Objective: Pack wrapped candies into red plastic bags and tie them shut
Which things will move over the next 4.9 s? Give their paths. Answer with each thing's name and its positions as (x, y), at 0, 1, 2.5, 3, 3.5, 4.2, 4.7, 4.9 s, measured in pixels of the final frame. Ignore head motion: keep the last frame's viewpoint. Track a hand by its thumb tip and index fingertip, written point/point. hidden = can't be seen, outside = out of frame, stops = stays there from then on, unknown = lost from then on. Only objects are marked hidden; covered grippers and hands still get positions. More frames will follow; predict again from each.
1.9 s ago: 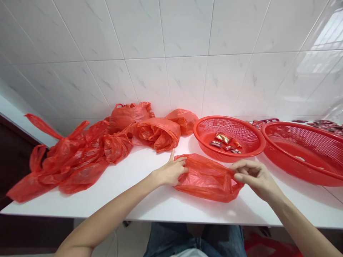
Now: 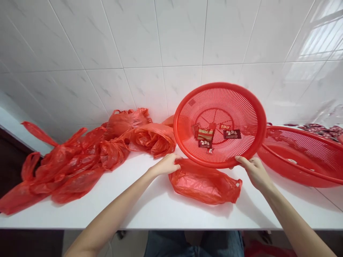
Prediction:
red plastic bag: (205, 183) (201, 175) (203, 175) (203, 175) (203, 175) (192, 175) (196, 166) (196, 165)
red plastic colander basket: (220, 125) (201, 129) hidden hidden (318, 160) (299, 158) stops
red plastic colander basket: (301, 155) (301, 155) (286, 151) (240, 144) (229, 140) stops
bunch of red and gold wrapped candies: (213, 135) (195, 163) (192, 172) (192, 172) (192, 172) (192, 172) (191, 168) hidden
bunch of red and white wrapped candies: (295, 162) (295, 162) (297, 161) (232, 149) (221, 145) (223, 149) stops
left hand: (177, 167)/(185, 165) (177, 157)/(179, 152) (276, 153)/(277, 157) (212, 133)/(211, 135) (200, 142)/(199, 136) (166, 171)/(176, 166) (168, 155)/(175, 137) (162, 143)/(168, 136)
right hand: (234, 156)/(235, 167) (230, 164)/(237, 179) unknown

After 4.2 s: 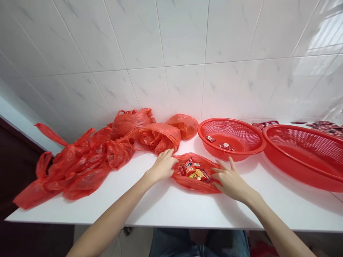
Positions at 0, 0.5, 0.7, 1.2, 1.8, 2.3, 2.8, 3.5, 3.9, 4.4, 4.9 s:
red plastic bag: (196, 173) (200, 165) (200, 164) (193, 164) (194, 178) (206, 176) (201, 163) (203, 160) (198, 160) (199, 171) (200, 172)
left hand: (170, 170)/(180, 165) (172, 154)/(178, 136) (166, 142)/(172, 135) (164, 120)/(164, 118) (198, 132)/(196, 116) (210, 125)/(208, 128) (190, 126)/(189, 115) (192, 145)/(191, 134) (184, 135)/(184, 136) (205, 142)/(197, 149) (198, 152)/(191, 155)
right hand: (214, 181)/(209, 182) (227, 169)/(214, 150) (235, 155)/(224, 144) (235, 132)/(234, 129) (207, 130)/(198, 116) (212, 131)/(209, 112) (218, 130)/(209, 137) (222, 130)/(221, 137) (223, 129)/(224, 138) (202, 142)/(203, 148) (206, 152)/(201, 150)

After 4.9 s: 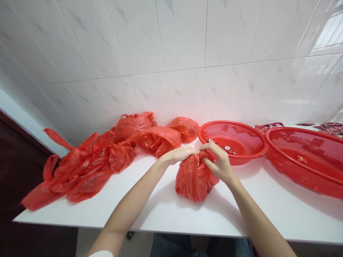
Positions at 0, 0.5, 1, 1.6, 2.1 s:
red plastic bag: (196, 177) (193, 173) (195, 174) (191, 167) (192, 168)
left hand: (198, 156)/(190, 159) (195, 146)/(196, 151) (195, 151)/(198, 150) (180, 156)/(176, 153) (176, 144)/(174, 141)
right hand: (206, 156)/(200, 153) (203, 155)/(197, 150) (208, 152)/(205, 153) (222, 154)/(223, 155) (216, 143)/(222, 148)

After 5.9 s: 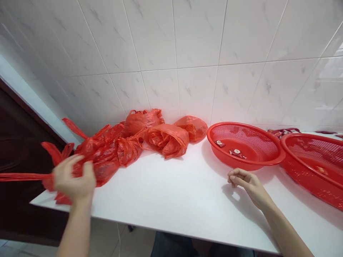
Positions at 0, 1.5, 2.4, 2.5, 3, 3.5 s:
red plastic bag: hidden (162, 155) (197, 165) (195, 165) (197, 166) (202, 164)
right hand: (230, 176)/(230, 177) (175, 142)/(168, 151) (210, 156)/(209, 152) (207, 156)/(209, 148) (203, 165)/(209, 142) (224, 153)/(225, 146)

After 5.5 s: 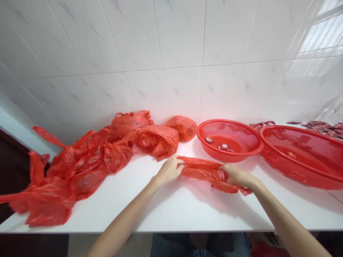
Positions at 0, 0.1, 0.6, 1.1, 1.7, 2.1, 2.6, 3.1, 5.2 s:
red plastic bag: (206, 174) (206, 175) (202, 174) (203, 175) (201, 167) (201, 170) (200, 169) (195, 167) (195, 168)
red plastic colander basket: (230, 140) (230, 140) (230, 140) (230, 140) (226, 135) (219, 118) (206, 119) (201, 119) hidden
bunch of red and white wrapped candies: (221, 146) (221, 146) (221, 146) (221, 146) (217, 140) (211, 128) (203, 139) (200, 143) (196, 169)
left hand: (181, 165)/(187, 169) (187, 165)/(189, 167) (181, 177)/(186, 163) (182, 176)/(185, 169) (182, 170)/(185, 159) (181, 170)/(184, 158) (182, 169)/(184, 156) (181, 168)/(183, 154) (277, 156)/(272, 161)
right hand: (223, 179)/(215, 171) (222, 182)/(213, 176) (213, 171)/(208, 166) (218, 173)/(215, 166) (229, 147)/(231, 148) (231, 141)/(232, 143) (226, 149)/(225, 154) (226, 150)/(221, 152) unknown

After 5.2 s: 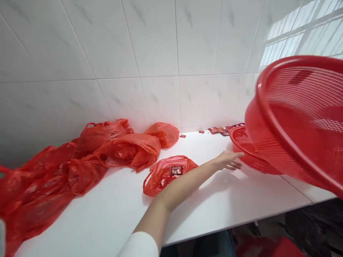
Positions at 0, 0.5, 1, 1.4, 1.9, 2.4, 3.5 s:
red plastic colander basket: (249, 151) (219, 145) (201, 141) stops
red plastic colander basket: hidden hidden (282, 151) (261, 152) stops
bunch of red and white wrapped candies: (176, 171) (176, 171) (176, 171) (176, 171) (176, 171) (176, 171) (167, 173)

